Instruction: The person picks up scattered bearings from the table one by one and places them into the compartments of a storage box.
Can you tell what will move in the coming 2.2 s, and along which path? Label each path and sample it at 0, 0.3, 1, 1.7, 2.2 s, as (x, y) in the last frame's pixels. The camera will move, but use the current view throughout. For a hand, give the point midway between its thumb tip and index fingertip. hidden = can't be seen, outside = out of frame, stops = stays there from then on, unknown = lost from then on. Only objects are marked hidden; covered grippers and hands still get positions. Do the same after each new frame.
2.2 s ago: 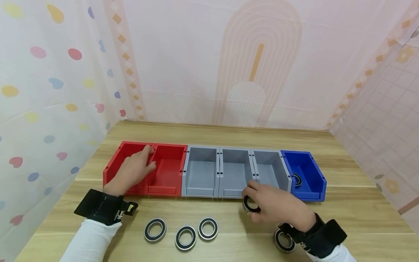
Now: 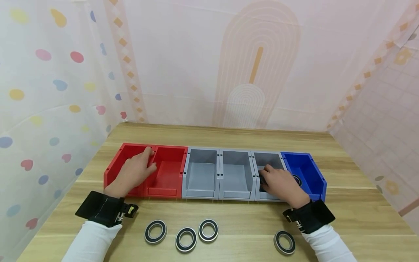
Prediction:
right hand: (251, 179) (251, 179) (250, 180) (255, 178) (244, 187)

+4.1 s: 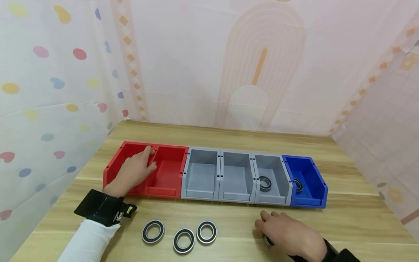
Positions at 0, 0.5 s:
black and silver ball bearing: (272, 239) (246, 197)
right hand: (255, 241) (228, 200)

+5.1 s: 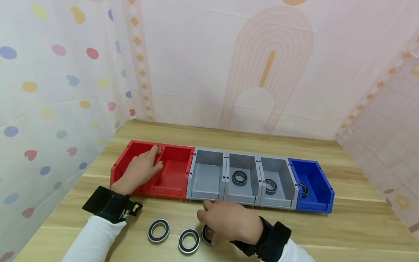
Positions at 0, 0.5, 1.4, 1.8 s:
black and silver ball bearing: (211, 234) (209, 234) (206, 225) (204, 209)
right hand: (197, 232) (196, 238) (193, 228) (190, 211)

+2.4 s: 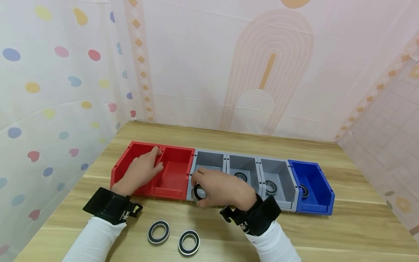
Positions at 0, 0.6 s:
black and silver ball bearing: (201, 191) (199, 181)
right hand: (187, 195) (183, 183)

